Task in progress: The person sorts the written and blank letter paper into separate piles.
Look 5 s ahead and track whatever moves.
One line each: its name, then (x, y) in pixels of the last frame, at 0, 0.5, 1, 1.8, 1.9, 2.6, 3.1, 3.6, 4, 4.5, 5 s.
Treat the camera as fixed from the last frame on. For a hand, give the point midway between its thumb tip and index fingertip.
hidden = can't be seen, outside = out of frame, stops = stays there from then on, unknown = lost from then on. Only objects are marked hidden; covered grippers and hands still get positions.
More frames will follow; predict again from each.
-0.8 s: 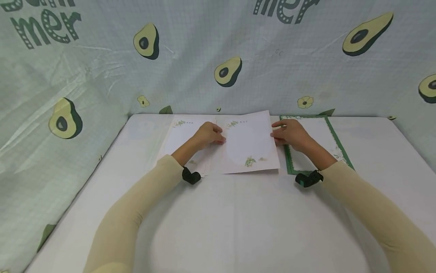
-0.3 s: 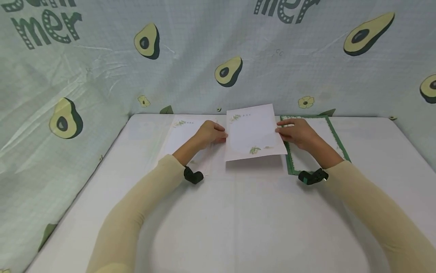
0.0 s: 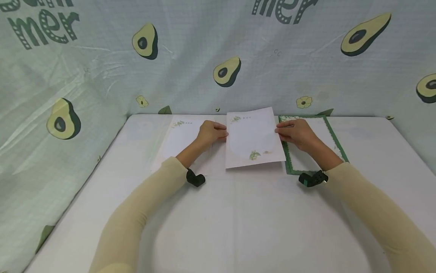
pink floral letter paper: (253, 138) (253, 143) (254, 143) (254, 144) (254, 144) (253, 144) (252, 142) (251, 138) (248, 137) (242, 135) (235, 135)
left hand: (225, 131) (225, 132) (225, 133) (227, 134) (226, 135) (227, 134) (227, 132) (224, 128) (221, 127) (214, 124) (206, 124)
right hand: (273, 128) (272, 130) (271, 129) (272, 132) (272, 132) (272, 134) (272, 133) (272, 128) (270, 127) (265, 126) (258, 126)

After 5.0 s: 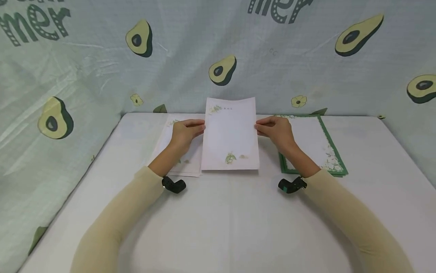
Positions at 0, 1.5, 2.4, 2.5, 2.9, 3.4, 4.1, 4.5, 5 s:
pink floral letter paper: (230, 134) (208, 137) (199, 135) (197, 135) (192, 134) (182, 136) (181, 140) stops
left hand: (202, 123) (181, 124) (172, 123) (171, 123) (165, 122) (158, 123) (159, 128) stops
right hand: (253, 125) (231, 129) (221, 128) (220, 129) (214, 128) (204, 131) (202, 134) stops

